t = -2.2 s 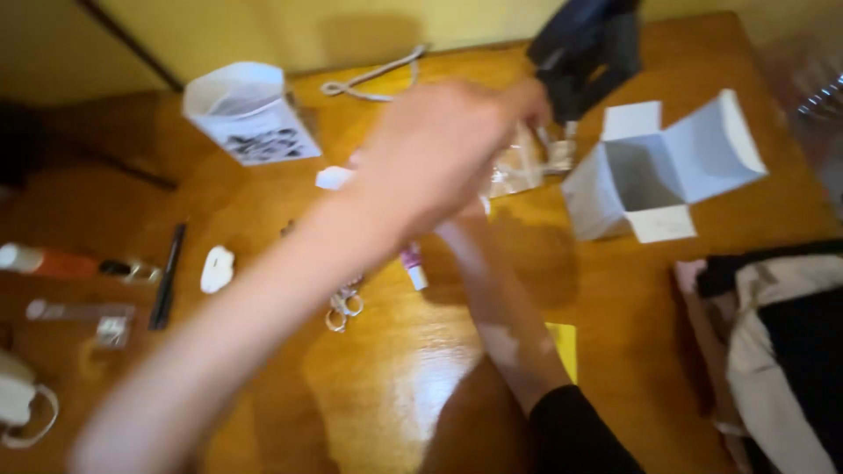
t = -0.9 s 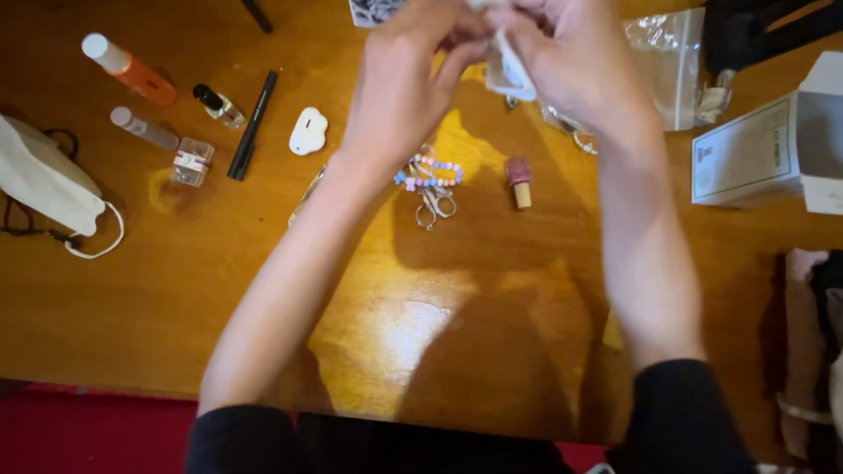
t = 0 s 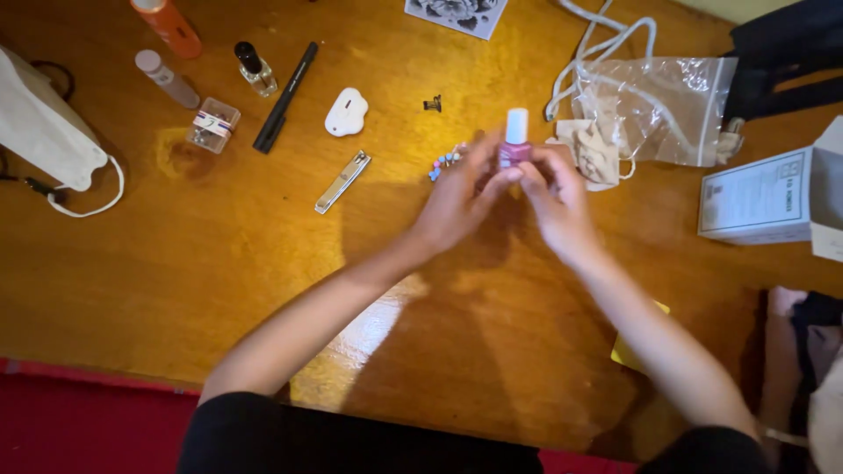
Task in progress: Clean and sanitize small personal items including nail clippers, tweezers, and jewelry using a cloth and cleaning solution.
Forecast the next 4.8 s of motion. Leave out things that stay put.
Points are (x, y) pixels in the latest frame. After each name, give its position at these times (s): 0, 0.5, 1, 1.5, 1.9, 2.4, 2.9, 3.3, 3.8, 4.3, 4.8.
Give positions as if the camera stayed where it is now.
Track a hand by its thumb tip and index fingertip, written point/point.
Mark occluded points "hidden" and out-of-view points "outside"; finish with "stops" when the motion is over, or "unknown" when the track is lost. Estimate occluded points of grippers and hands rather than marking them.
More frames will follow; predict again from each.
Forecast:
white wipe cloth: (589, 151) (571, 152) (441, 85) (478, 79) (480, 68) (455, 98) (486, 63) (435, 142) (443, 94) (430, 99) (408, 93)
purple nail polish bottle with white cap: (515, 142) (451, 106) (448, 108) (445, 109) (452, 99) (442, 110) (444, 98) (435, 90) (427, 90) (401, 90) (412, 130)
left hand: (523, 174)/(496, 116) (438, 122)/(444, 99) (445, 122)/(439, 117) (435, 115)/(444, 94) (436, 116)/(441, 91) (434, 120)/(448, 94) (423, 112)/(432, 85) (430, 118)/(433, 88) (438, 112)/(421, 76) (413, 96)/(413, 91) (442, 122)/(425, 109)
right hand: (519, 170)/(515, 158) (570, 156)/(575, 150) (439, 87)/(452, 50) (497, 37)/(488, 25) (513, 30)/(496, 16) (448, 98)/(444, 65) (508, 44)/(488, 20) (466, 125)/(415, 106) (439, 135)/(425, 78) (430, 123)/(416, 86) (429, 105)/(420, 84)

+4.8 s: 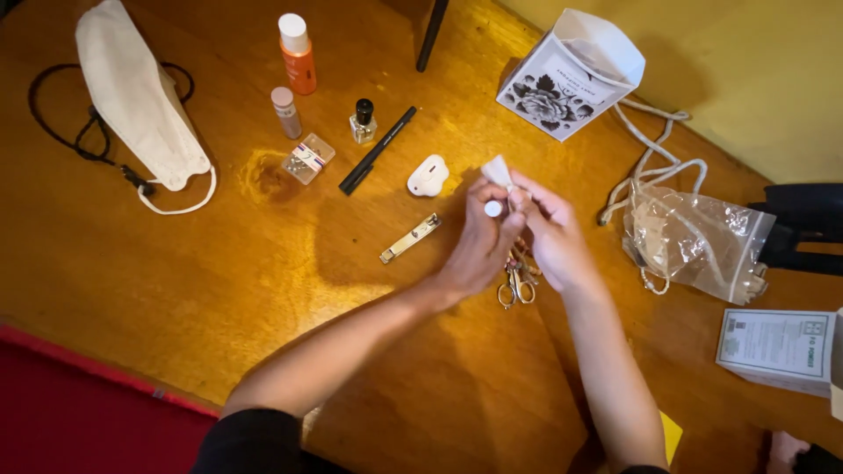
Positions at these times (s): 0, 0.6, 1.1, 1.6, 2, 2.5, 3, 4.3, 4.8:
white wipe cloth: (501, 176) (589, 194) (573, 234) (585, 230) (681, 176) (633, 166) (582, 155) (658, 198) (655, 206)
purple nail polish bottle with white cap: (494, 209) (465, 130) (455, 127) (455, 138) stops
multicolored bead bracelet: (523, 259) (523, 259) (523, 259) (540, 245) (622, 202) (592, 155) hidden (612, 183) (602, 193)
left hand: (526, 210)/(509, 193) (488, 136)/(486, 125) (455, 136)/(463, 120) (553, 197)/(555, 171) (626, 187)/(636, 190) (560, 121)/(603, 130) (561, 145)/(598, 150) (585, 121)/(624, 101) (591, 130)/(628, 117)
right hand: (514, 191)/(508, 169) (599, 195)/(580, 173) (553, 248)/(548, 246) (560, 244)/(556, 239) (649, 177)/(668, 153) (595, 212)/(575, 170) (582, 204)/(569, 160) (654, 176)/(657, 158) (672, 191)/(658, 183)

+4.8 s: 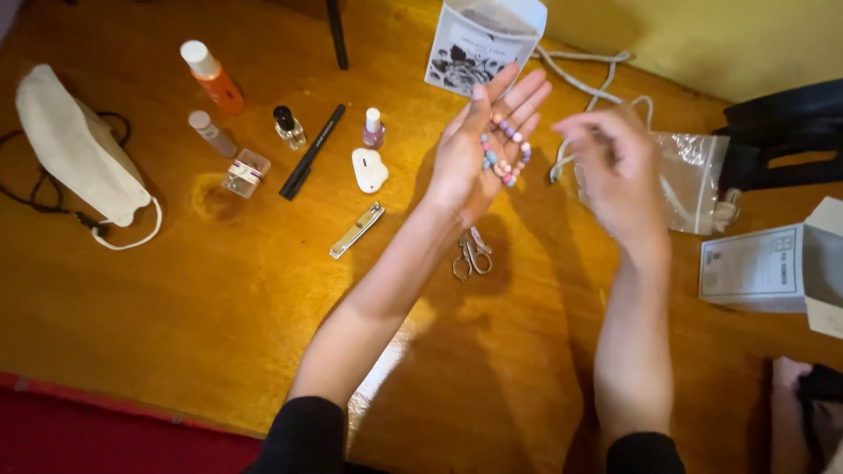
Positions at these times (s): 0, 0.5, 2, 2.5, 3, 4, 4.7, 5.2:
white wipe cloth: (571, 151) (568, 159) (577, 135) (512, 177) (549, 160) (617, 128) (521, 141) (587, 142)
multicolored bead bracelet: (504, 149) (506, 155) (535, 145) (461, 123) (460, 119) (520, 186) (500, 188) (525, 186)
thin pale pink bracelet: (478, 241) (478, 241) (478, 241) (478, 241) (468, 214) (556, 144) stops
left hand: (479, 89)/(519, 69) (488, 96)/(525, 80) (481, 86)/(529, 84) (439, 64)/(475, 52) (421, 53)/(466, 34) (535, 122)/(573, 132) (523, 142)/(535, 123) (538, 133)/(556, 111)
right hand: (575, 132)/(561, 127) (529, 150)/(533, 149) (553, 119)/(553, 99) (522, 171)/(495, 167) (473, 230)/(481, 234) (598, 118)/(603, 102) (528, 164)/(498, 140) (600, 115)/(599, 91)

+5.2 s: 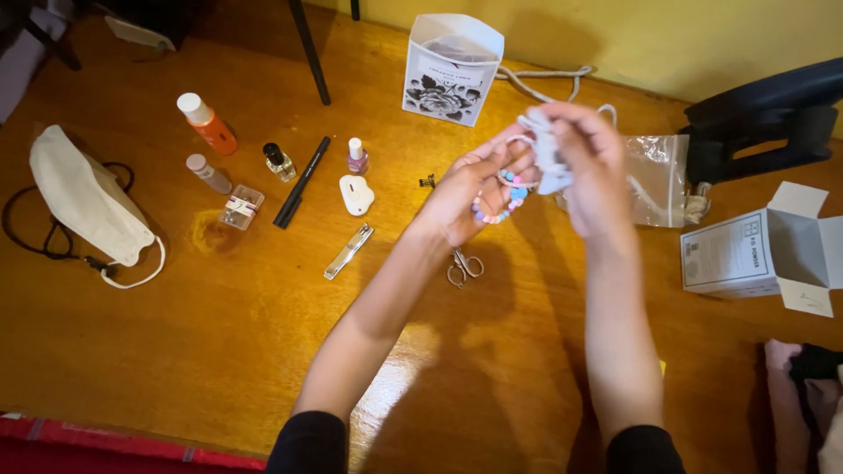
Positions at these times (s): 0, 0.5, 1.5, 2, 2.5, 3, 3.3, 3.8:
white wipe cloth: (549, 151) (571, 157) (526, 173) (560, 158) (453, 240) (564, 178) (566, 142) (571, 155)
multicolored bead bracelet: (501, 196) (486, 189) (484, 198) (517, 154) (450, 157) (480, 174) (471, 164) (486, 174)
thin pale pink bracelet: (522, 158) (510, 155) (526, 175) (534, 186) (448, 147) (474, 157) (486, 161) (508, 171)
small metal scissors: (462, 266) (462, 266) (462, 266) (462, 266) (458, 262) (523, 184) (521, 149) (539, 161)
left hand: (507, 147)/(522, 126) (496, 138)/(513, 109) (507, 138)/(511, 96) (526, 171)/(517, 124) (456, 113)/(463, 78) (523, 185)/(525, 142) (519, 171)/(514, 140) (530, 191)/(534, 155)
right hand: (557, 127)/(553, 105) (566, 127)/(555, 113) (498, 174)/(498, 159) (528, 143)/(539, 143) (441, 262)/(453, 250) (520, 163)/(540, 170) (581, 127)/(572, 106) (605, 117)/(590, 86)

